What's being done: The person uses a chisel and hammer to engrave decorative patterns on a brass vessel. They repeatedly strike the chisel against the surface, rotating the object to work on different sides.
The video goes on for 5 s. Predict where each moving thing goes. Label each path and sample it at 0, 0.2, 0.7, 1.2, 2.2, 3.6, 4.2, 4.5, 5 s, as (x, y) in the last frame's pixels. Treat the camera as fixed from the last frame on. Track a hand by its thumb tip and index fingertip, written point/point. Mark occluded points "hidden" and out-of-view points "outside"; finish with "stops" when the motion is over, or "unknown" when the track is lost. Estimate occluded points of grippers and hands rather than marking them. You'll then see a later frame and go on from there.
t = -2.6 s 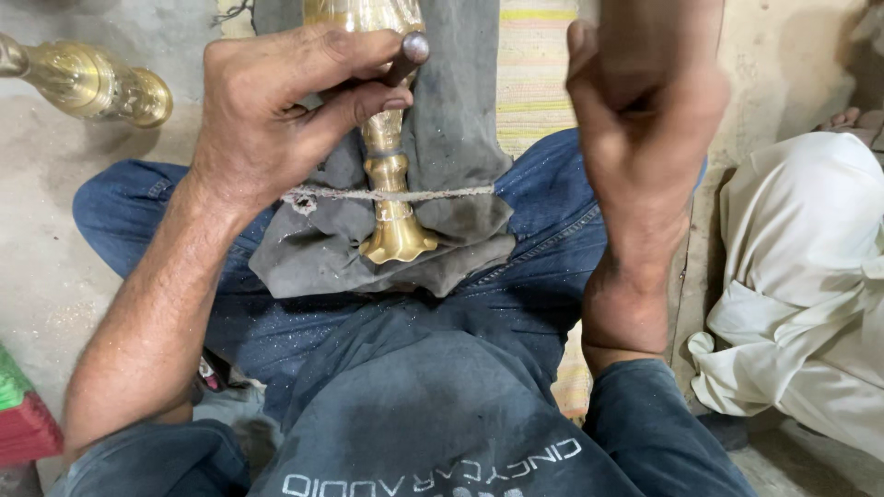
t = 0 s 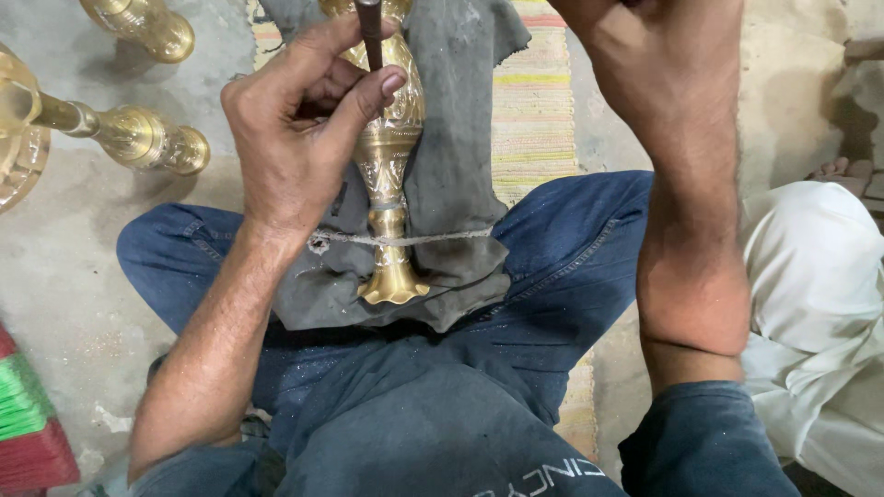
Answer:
metal chisel: (373, 41) (372, 42) (371, 46) (375, 55) (375, 55) (371, 54) (369, 75) (380, 73) (353, 67)
wooden block mallet: hidden (550, 10) (583, 21) (584, 25) (586, 33) hidden (602, 38) (471, 36) (448, 30)
left hand: (390, 82)/(370, 37) (389, 82)/(365, 32) (392, 84)/(369, 36) (390, 86)/(371, 29) (390, 88)/(372, 21) (386, 75)/(361, 28) (384, 104)/(369, 65) (386, 102)/(371, 53) (353, 83)/(321, 47)

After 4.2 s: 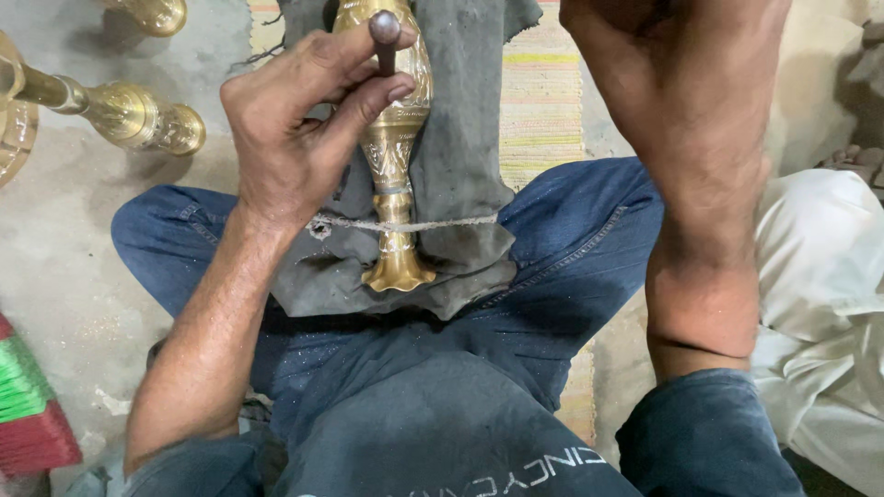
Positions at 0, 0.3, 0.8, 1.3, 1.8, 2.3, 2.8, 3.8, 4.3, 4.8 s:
metal chisel: (385, 52) (397, 50) (368, 44) (278, 70) (279, 64) (330, 48) (427, 4) (441, 3) (445, 4) (447, 11)
wooden block mallet: (633, 14) (493, 11) (470, 4) outside outside (450, 11) outside outside outside outside
engraved brass vase: (389, 130) (389, 130) (389, 130) (379, 109) (380, 106) (386, 112) (405, 117) stops
left hand: (400, 84)/(386, 41) (403, 82)/(389, 28) (368, 61)/(335, 21) (304, 95)/(304, 91) (300, 88)/(297, 87) (359, 75)/(338, 37) (436, 63)/(418, 8) (447, 47)/outside (446, 55)/outside (447, 58)/(436, 3)
right hand: (615, 18)/(640, 35) (613, 31)/(628, 23) (557, 26)/outside (376, 86)/outside (381, 75)/outside (405, 75)/outside outside outside outside outside

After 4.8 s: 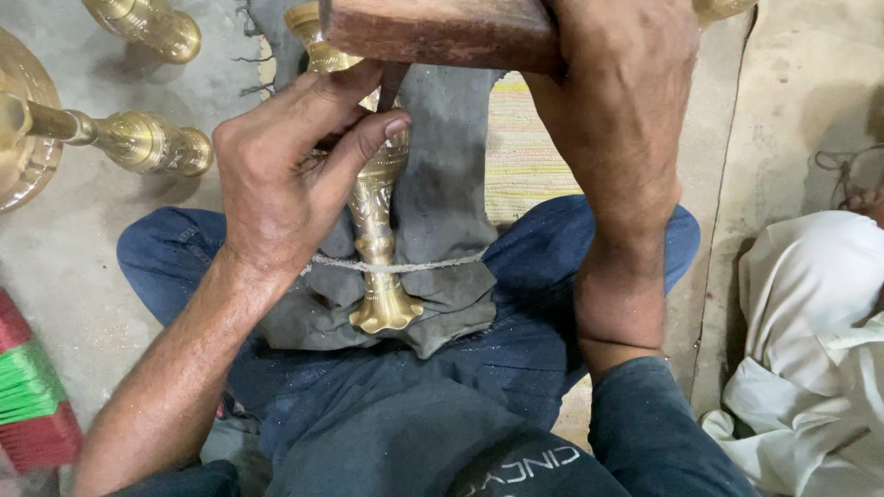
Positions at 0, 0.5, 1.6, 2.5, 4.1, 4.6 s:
metal chisel: (391, 86) (394, 82) (395, 80) (375, 67) hidden hidden
wooden block mallet: (463, 33) (506, 31) (564, 41) (502, 33) hidden (435, 90)
left hand: (395, 128)/(376, 80) (399, 131)/(379, 76) (391, 129)/(379, 75) (386, 107)/(363, 58) (391, 153)/(374, 111) (358, 147)/(328, 115)
right hand: (524, 48)/(558, 21) (519, 41)/(548, 18) (532, 59)/(564, 40) (558, 45)/(570, 40) unknown

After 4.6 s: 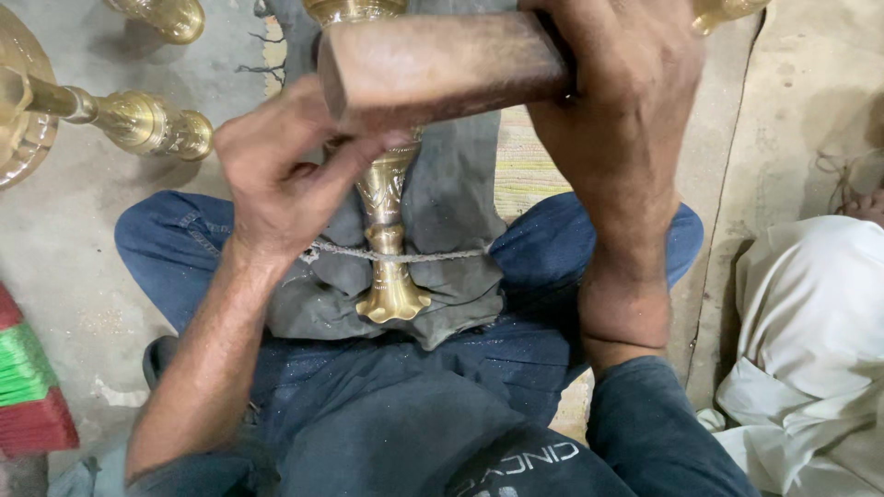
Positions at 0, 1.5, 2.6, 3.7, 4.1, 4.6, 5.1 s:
metal chisel: hidden (370, 79) (390, 70) (396, 71) (396, 77) (397, 69) (396, 63)
wooden block mallet: (463, 66) (511, 10) (502, 25) (498, 28) (505, 35) (506, 27) (603, 34)
left hand: (380, 123)/(353, 88) (380, 119)/(355, 64) (394, 105)/(377, 51) (398, 112)/(387, 59) (395, 117)/(383, 63) (398, 113)/(385, 62) (398, 110)/(385, 52)
right hand: (522, 51)/(537, 12) (488, 38)/outside (559, 40)/(605, 16) (572, 47)/(588, 3) (547, 37)/(584, 9) (547, 49)/(603, 34) (554, 48)/(587, 11)

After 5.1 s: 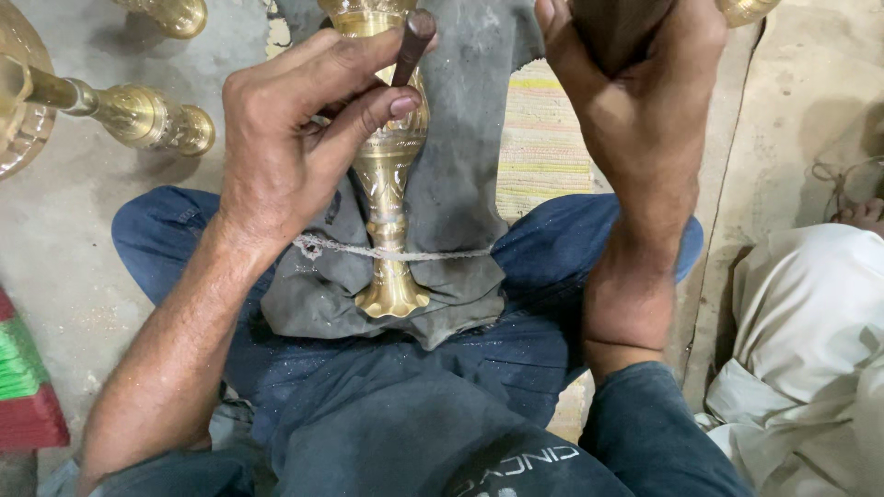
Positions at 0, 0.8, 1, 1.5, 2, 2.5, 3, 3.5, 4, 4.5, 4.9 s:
metal chisel: (410, 55) (406, 64) (382, 49) (419, 104) (398, 99) (232, 29) (261, 75) (292, 79) (427, 69) (433, 48) (431, 49)
wooden block mallet: (619, 30) (620, 21) (526, 28) (638, 31) (504, 45) (508, 30) (403, 41) (409, 36) (552, 14) (651, 10) (532, 15)
engraved brass vase: (387, 152) (387, 152) (387, 152) (387, 152) (387, 152) (387, 152) (354, 138) (362, 132) (408, 150) stops
left hand: (410, 103)/(399, 44) (405, 102)/(390, 48) (392, 102)/(373, 46) (398, 137)/(395, 94) (397, 125)/(389, 75) (294, 78)/(284, 57) (283, 108)/(277, 92) (316, 104)/(301, 87) (430, 109)/(414, 51) (431, 97)/(421, 39) (431, 99)/(414, 44)
right hand: (568, 44)/(604, 7) (587, 53)/(606, 16) (601, 57)/(622, 16) (594, 43)/outside (601, 59)/outside (452, 68)/(518, 9) (409, 130)/outside (411, 124)/outside (545, 39)/outside (581, 4)/(632, 19) (573, 45)/(602, 11)

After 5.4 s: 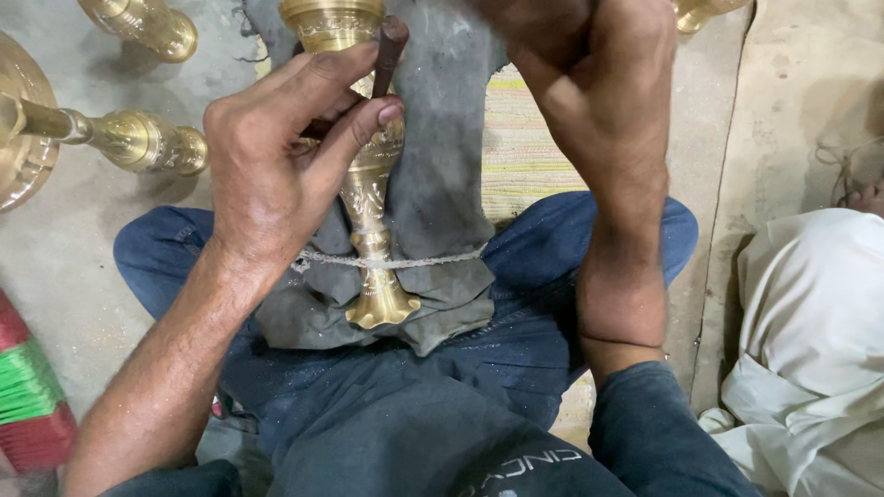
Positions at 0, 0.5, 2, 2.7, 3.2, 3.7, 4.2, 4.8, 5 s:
metal chisel: (387, 61) (388, 63) (363, 47) (398, 55) (385, 102) (394, 95) (410, 89) (384, 117) (330, 149)
wooden block mallet: (541, 25) (557, 30) (545, 29) (569, 28) (510, 27) (609, 22) (559, 36) (501, 53) (453, 73)
left hand: (393, 113)/(371, 58) (388, 118)/(372, 63) (380, 96)/(357, 35) (394, 110)/(379, 47) (387, 139)/(369, 92) (389, 142)/(379, 86) (400, 132)/(395, 75) (379, 149)/(358, 113) (345, 151)/(322, 120)
right hand: (515, 35)/(551, 11) (507, 40)/(539, 12) (538, 22)/(582, 24) (509, 17)/(569, 42) (520, 34)/(558, 29) outside/(569, 10) unknown

